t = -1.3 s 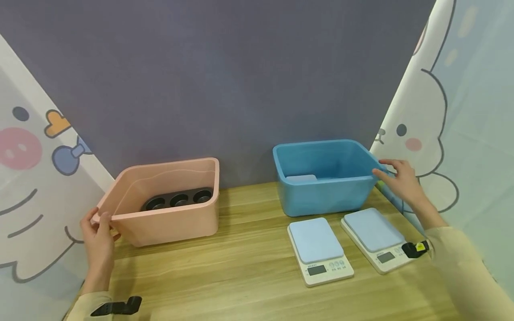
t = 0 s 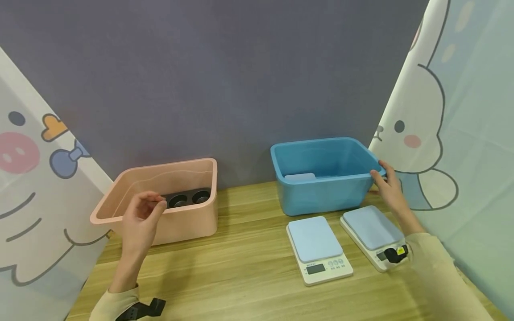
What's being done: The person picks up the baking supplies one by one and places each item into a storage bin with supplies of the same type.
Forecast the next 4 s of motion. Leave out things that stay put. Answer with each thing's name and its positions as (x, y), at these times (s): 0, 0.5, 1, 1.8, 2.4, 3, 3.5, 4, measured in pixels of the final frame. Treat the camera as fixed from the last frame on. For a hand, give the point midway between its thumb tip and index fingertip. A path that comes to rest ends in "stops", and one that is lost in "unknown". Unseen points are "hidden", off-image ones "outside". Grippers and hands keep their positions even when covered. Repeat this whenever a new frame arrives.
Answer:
left hand: (157, 201) (222, 210) (255, 214) (287, 224) (296, 231) (297, 238) (296, 233) (291, 226)

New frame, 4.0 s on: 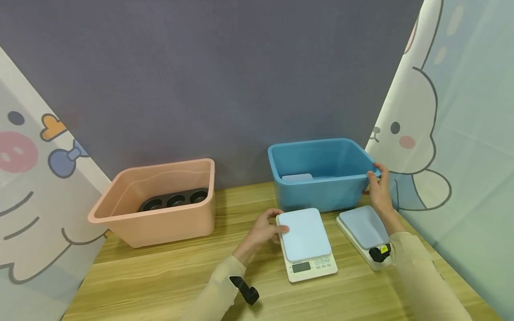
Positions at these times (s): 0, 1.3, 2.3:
white digital kitchen scale with pale blue platform: (307, 243) (307, 198) (316, 152)
left hand: (287, 225) (288, 178) (296, 135)

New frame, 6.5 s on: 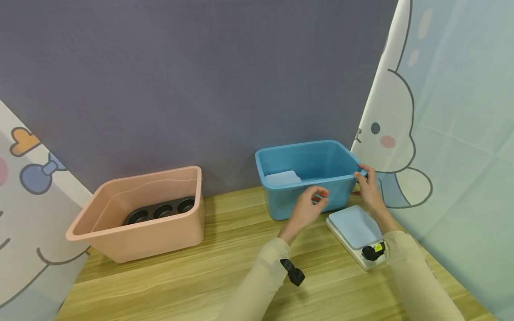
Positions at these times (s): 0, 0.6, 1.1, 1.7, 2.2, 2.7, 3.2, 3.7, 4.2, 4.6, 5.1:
white digital kitchen scale with pale blue platform: (359, 235) (359, 235) (359, 235) (358, 235) (357, 237) (351, 239) (344, 240) (340, 239) (333, 237) (329, 233) (326, 226)
left hand: (332, 198) (331, 213) (332, 218) (338, 222) (337, 225) (331, 226) (322, 224) (320, 221) (314, 217) (312, 213) (313, 207)

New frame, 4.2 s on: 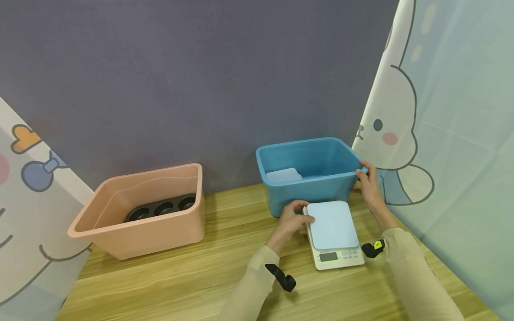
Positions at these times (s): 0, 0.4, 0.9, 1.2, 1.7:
white digital kitchen scale with pale blue platform: (334, 235) (330, 230) (327, 223) (328, 215) (327, 194)
left hand: (315, 215) (313, 211) (314, 204) (313, 195) (310, 173)

